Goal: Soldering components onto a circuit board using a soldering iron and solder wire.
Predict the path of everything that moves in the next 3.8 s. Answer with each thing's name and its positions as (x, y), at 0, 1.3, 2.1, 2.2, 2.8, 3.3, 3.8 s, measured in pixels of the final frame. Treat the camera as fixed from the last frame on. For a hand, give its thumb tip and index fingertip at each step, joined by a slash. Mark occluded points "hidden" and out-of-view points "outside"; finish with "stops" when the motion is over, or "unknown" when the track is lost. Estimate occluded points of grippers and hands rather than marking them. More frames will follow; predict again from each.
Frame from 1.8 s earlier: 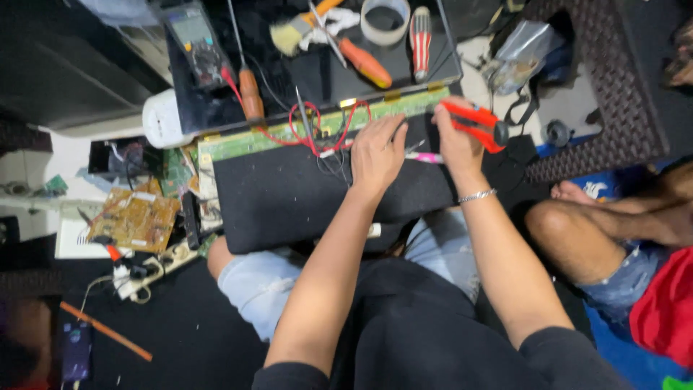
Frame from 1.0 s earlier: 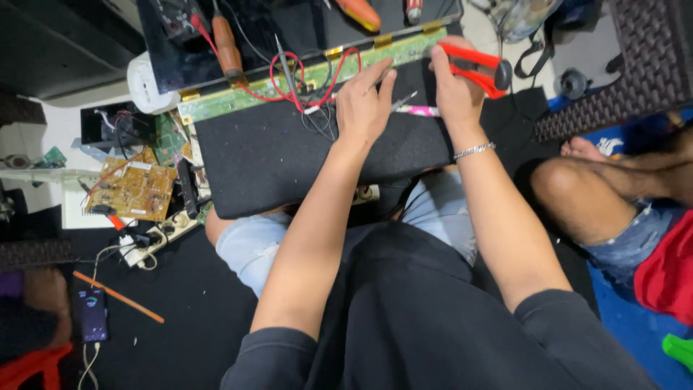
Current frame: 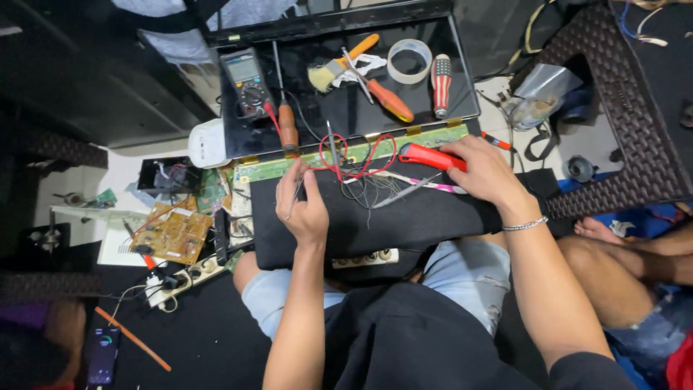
red utility knife: (435, 158) (443, 173) stops
pink and white toothbrush: (427, 183) (511, 161) (512, 142) (483, 145) (458, 139) stops
metal tweezers: (298, 184) (311, 193) stops
red and black multimeter test leads: (342, 157) (342, 157) (342, 157) (342, 157) (342, 157) (347, 129) (365, 114)
left hand: (312, 171)/(304, 159) (437, 172)/(429, 161) (419, 173)/(416, 172) (418, 174)/(416, 171) (299, 190)/(300, 169) (303, 197)/(304, 191) (301, 198)/(301, 191)
right hand: (451, 168)/(444, 149) (528, 176)/(532, 166) (527, 149)/(528, 144) (505, 153)/(505, 146) (398, 182)/(391, 158) (344, 168)/(342, 155) (350, 133)/(343, 121)

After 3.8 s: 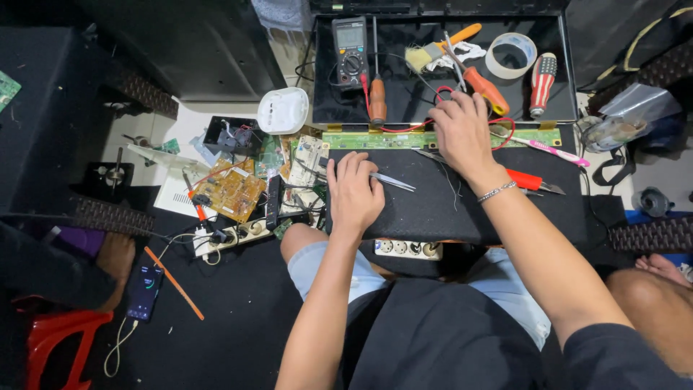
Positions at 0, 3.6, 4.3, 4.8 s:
orange soldering iron: (577, 168) (577, 168) (564, 162) (579, 159)
red and black multimeter test leads: (455, 108) (515, 120) stops
left hand: (372, 181)/(374, 174) (374, 187)/(339, 168) (371, 189)/(343, 169) (374, 194)/(345, 170)
right hand: (434, 125)/(431, 111) outside (588, 172)/(567, 172) (597, 165)/(593, 167)

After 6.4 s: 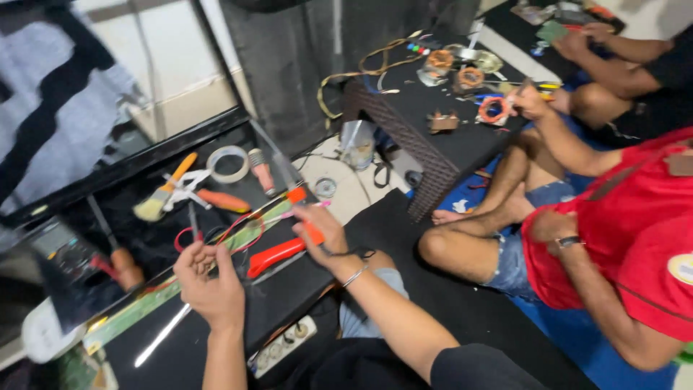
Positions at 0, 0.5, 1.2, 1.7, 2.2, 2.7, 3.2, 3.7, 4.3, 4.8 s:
orange soldering iron: (301, 208) (280, 209) (275, 209) (266, 205) (297, 186) (179, 285) (154, 314) (179, 264) (169, 254) (156, 267)
thin solder wire: (214, 248) (257, 230) (263, 233) (266, 233) (222, 265) (180, 295) (177, 299) (179, 298) (184, 296) (188, 294)
left hand: (222, 250)/(199, 243) (265, 239)/(248, 223) (267, 241)/(257, 231) (266, 242)/(265, 237) (183, 302)/(183, 301) (166, 308)/(170, 312) (167, 311)/(166, 316) (165, 316)/(164, 319) (169, 309)/(167, 316) (172, 306)/(172, 311)
right hand: (295, 226)/(294, 211) (275, 234)/(269, 219) (273, 230)/(270, 215) (276, 216)/(275, 203) (332, 162)/(325, 161) (258, 246)/(252, 228) (255, 252)/(252, 232) (241, 215)/(236, 204) (237, 204)/(236, 211) (218, 227)/(220, 229)

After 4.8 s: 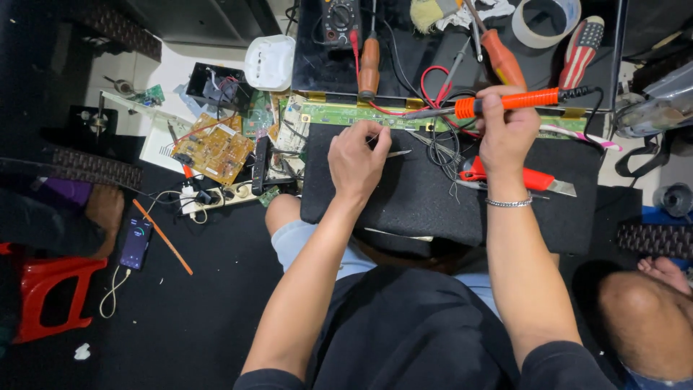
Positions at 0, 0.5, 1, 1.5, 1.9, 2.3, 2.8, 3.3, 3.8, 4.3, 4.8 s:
right hand: (491, 92)/(482, 94) (491, 91)/(481, 95) (490, 91)/(479, 94) (489, 91)/(478, 94) (486, 95)/(479, 96) (482, 100)/(478, 98) (481, 104)/(477, 100) stops

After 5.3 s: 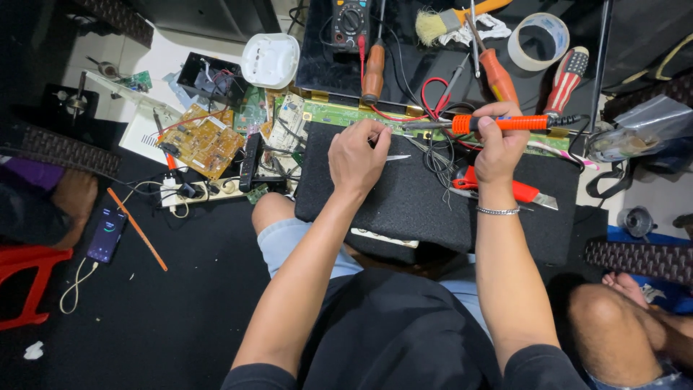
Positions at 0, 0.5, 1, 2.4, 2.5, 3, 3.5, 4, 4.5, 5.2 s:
right hand: (482, 117)/(477, 112) (484, 116)/(478, 113) (484, 115)/(479, 113) (493, 108)/(485, 106) (492, 107)/(485, 106) (488, 107)/(482, 105) stops

